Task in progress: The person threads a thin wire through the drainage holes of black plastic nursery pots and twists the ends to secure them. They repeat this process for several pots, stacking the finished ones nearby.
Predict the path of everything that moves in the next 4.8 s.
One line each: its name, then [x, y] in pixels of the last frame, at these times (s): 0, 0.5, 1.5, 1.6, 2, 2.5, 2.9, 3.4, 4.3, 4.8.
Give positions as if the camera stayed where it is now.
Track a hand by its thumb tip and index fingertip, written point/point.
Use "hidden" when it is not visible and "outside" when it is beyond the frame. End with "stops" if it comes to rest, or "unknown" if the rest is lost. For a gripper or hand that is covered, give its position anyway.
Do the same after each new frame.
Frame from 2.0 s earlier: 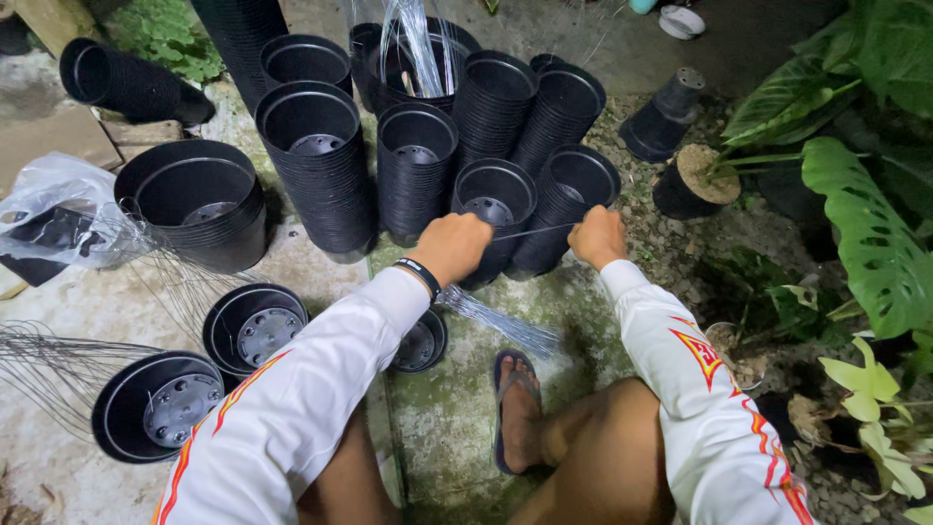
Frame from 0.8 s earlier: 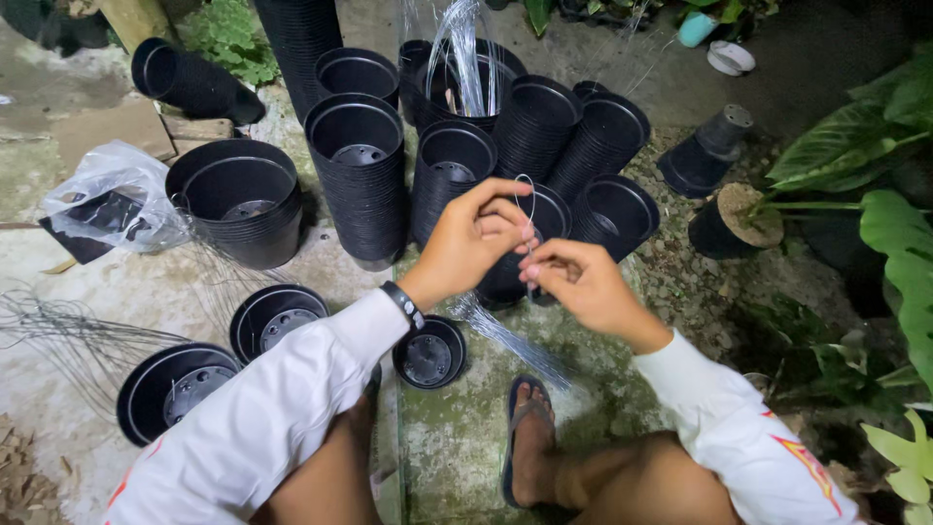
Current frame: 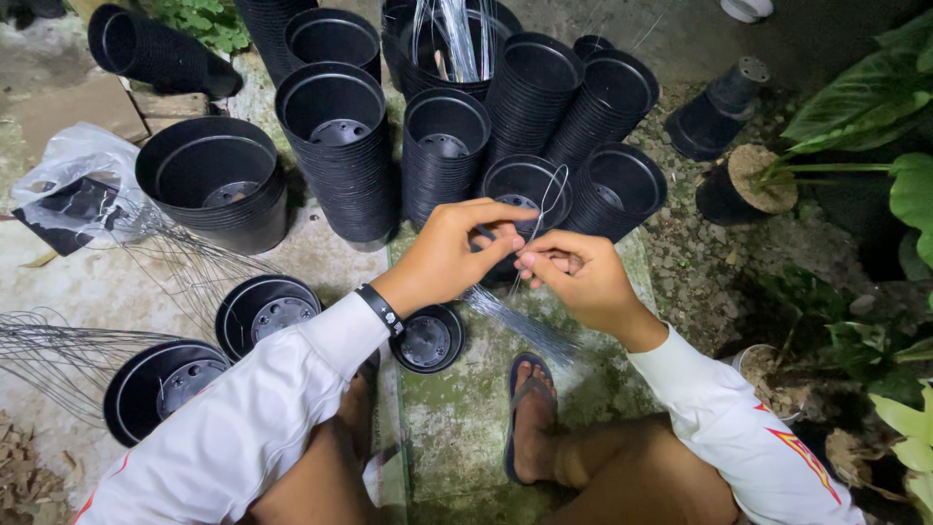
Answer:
left hand: [514, 239]/[532, 217] [516, 255]/[511, 248] [513, 242]/[521, 243] [513, 242]/[523, 243] [520, 252]/[521, 252] [516, 239]/[513, 238] [516, 238]/[511, 239] [516, 246]/[514, 242] [516, 231]/[512, 229] [525, 250]/[522, 247]
right hand: [529, 262]/[521, 256] [520, 266]/[512, 261] [523, 261]/[516, 258] [523, 261]/[516, 258] [524, 265]/[515, 261] [520, 263]/[515, 249] [519, 260]/[516, 255] [520, 260]/[515, 255] [521, 263]/[521, 261] [540, 257]/[536, 223]

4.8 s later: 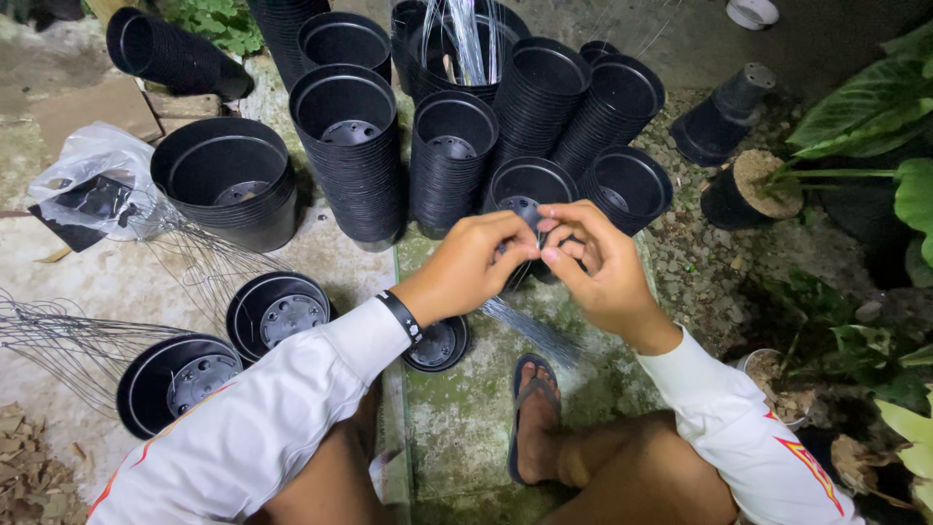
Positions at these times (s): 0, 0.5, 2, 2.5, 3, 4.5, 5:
left hand: [530, 247]/[527, 245] [544, 258]/[535, 253] [528, 236]/[527, 238] [532, 242]/[528, 240] [532, 249]/[532, 241] [545, 259]/[535, 256] [543, 257]/[538, 253]
right hand: [545, 254]/[541, 221] [552, 241]/[555, 231] [525, 266]/[525, 263] [530, 262]/[530, 266] [543, 264]/[535, 257] [548, 242]/[548, 242] [551, 239]/[547, 238]

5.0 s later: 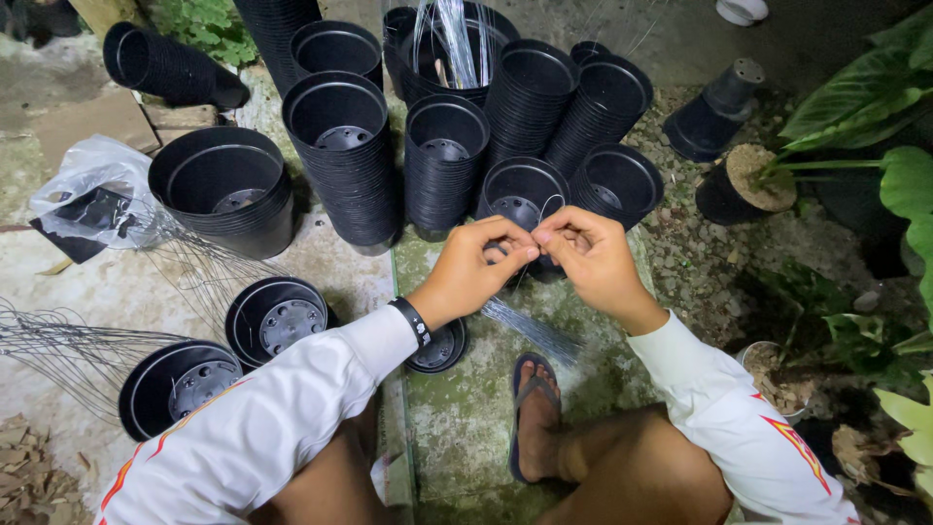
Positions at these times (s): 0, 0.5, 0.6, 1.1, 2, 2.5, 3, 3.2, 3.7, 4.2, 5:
thin wire hanger with loop: [535, 245] [519, 237] [501, 224] [470, 200] [429, 190] [429, 192] [427, 191] [420, 189] [434, 183] [435, 178] [531, 243]
left hand: [534, 254]/[529, 250] [518, 226]/[517, 227] [501, 207]/[500, 207] [460, 180]/[461, 182] [380, 147]/[385, 151] [387, 148]/[392, 152] [389, 148]/[394, 153] [388, 146]/[389, 155] [384, 140]/[381, 151] [389, 136]/[388, 140] [523, 243]/[524, 225]
right hand: [542, 236]/[539, 235] [524, 249]/[517, 239] [515, 262]/[508, 255] [516, 266]/[513, 267] [566, 277]/[555, 275] [558, 311]/[558, 324] [551, 320]/[558, 333] [539, 319]/[545, 326] [554, 266]/[565, 268] [553, 277]/[554, 279] [539, 234]/[537, 227]

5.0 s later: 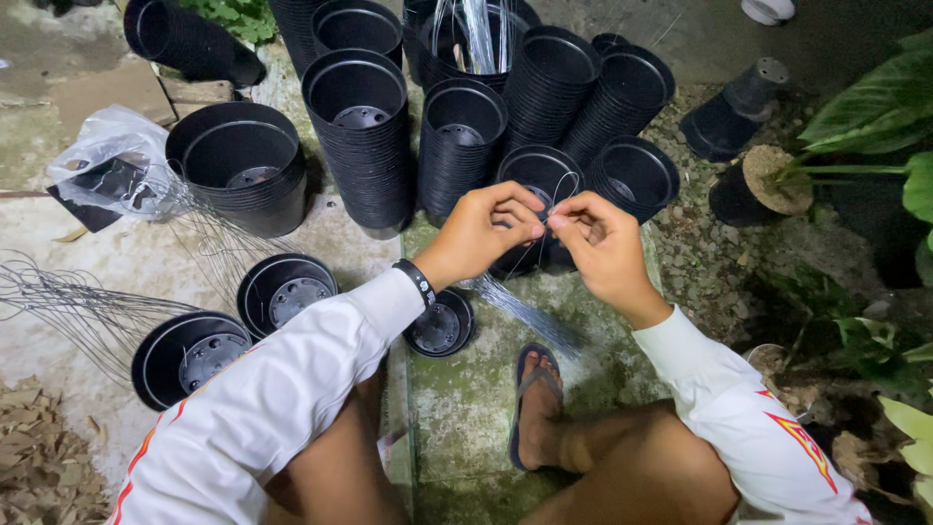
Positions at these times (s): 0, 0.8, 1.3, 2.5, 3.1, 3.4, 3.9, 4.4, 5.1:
thin wire hanger with loop: [545, 230] [608, 234] [620, 242] [616, 212] [589, 222] [580, 216] [578, 200] [685, 139] [700, 167]
small black plastic pot: [439, 322] [439, 322] [439, 322] [439, 322] [440, 320] [441, 317] [448, 308] [537, 316] [535, 358]
left hand: [538, 230]/[539, 212] [492, 266]/[475, 279] [487, 265]/[459, 263] [471, 241]/[454, 247] [447, 359]/[445, 357] [445, 359]/[444, 362] [454, 339]/[454, 334] [483, 336]/[507, 329] [521, 444]/[561, 417]
right hand: [554, 222]/[553, 214] [675, 202]/[668, 206] [686, 204]/[681, 214] [672, 194]/[676, 210] [630, 202]/[637, 213] [616, 196]/[624, 205] [615, 183]/[620, 191] [791, 108]/[793, 134] [810, 130]/[825, 159]

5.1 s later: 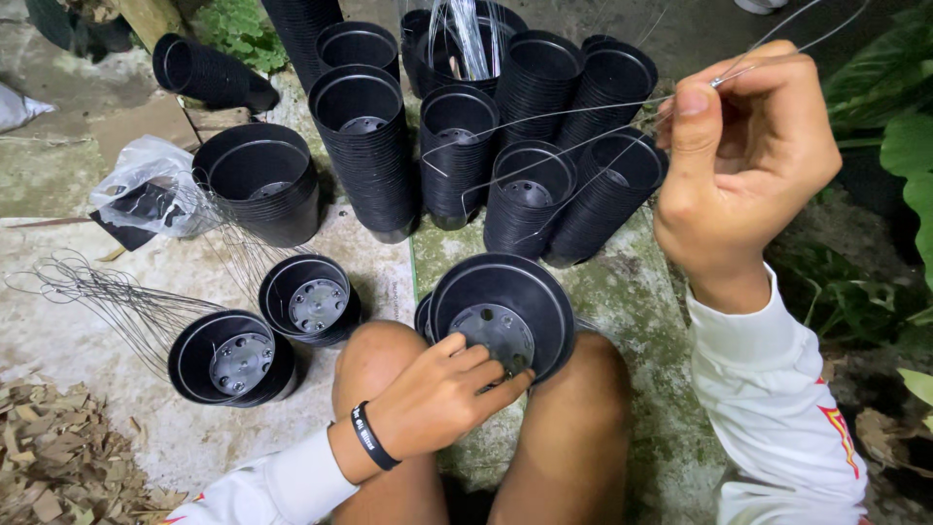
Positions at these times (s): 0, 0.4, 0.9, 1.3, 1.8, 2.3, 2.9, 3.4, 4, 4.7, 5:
thin wire hanger with loop: [612, 124] [618, 132] [632, 126] [604, 134] [550, 139] [548, 138] [547, 141] [562, 152] [590, 151] [566, 155] [587, 153]
left hand: [492, 401]/[528, 375] [500, 404]/[533, 374] [408, 235]/[399, 199] [416, 245]/[424, 238] [405, 244]/[415, 236] [406, 243]/[415, 237] [404, 247]/[413, 239] [411, 257]/[418, 248] [417, 260]/[425, 250] [428, 264]/[436, 258] [439, 268]/[447, 262]
right hand: [694, 80]/[715, 105] [697, 95]/[719, 111] [752, 80]/[768, 92] [722, 71]/[713, 55] [557, 279]/[541, 263] [557, 274]/[552, 251] [574, 278]/[571, 275] [593, 285]/[595, 279] [589, 283]/[592, 277] [574, 282]/[575, 274] [574, 284]/[575, 275]

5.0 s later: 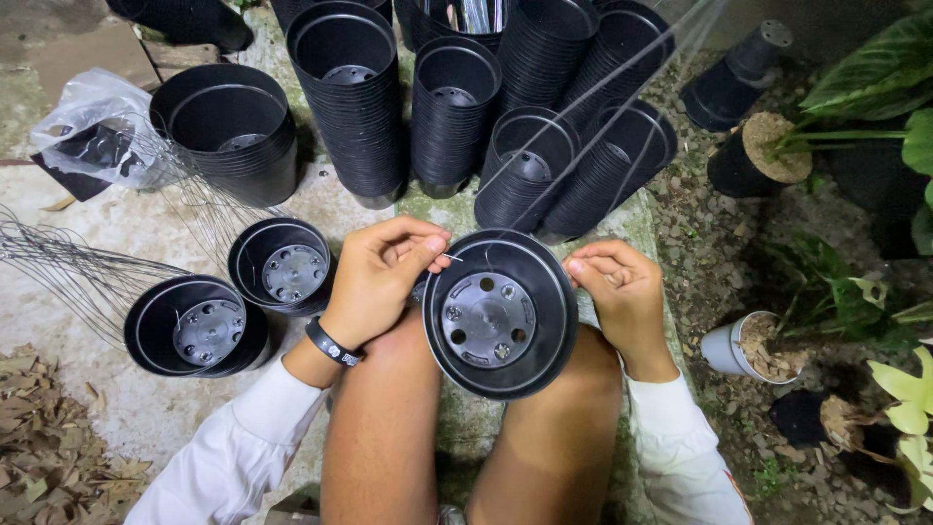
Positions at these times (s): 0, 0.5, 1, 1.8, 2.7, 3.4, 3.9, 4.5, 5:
thin wire hanger with loop: [605, 124] [639, 143] [600, 121] [606, 119] [624, 117] [602, 108] [609, 107] [619, 105] [565, 105]
small black plastic pot: [500, 314] [500, 314] [499, 309] [497, 308] [496, 299] [496, 301] [494, 301] [499, 294] [499, 294]
left hand: [437, 242]/[445, 235] [437, 244]/[445, 238] [435, 241]/[442, 235] [439, 239]/[445, 233] [432, 238]/[440, 231] [435, 238]/[442, 232] [436, 239]/[444, 235] [435, 237]/[444, 232] [409, 224]/[417, 213]
right hand: [575, 265]/[577, 254] [573, 273]/[577, 265] [572, 261]/[561, 258] [567, 259]/[555, 264] [563, 248]/[558, 247] [561, 259]/[549, 250] [553, 270]/[554, 252] [557, 265]/[553, 255] [433, 327]/[467, 294]

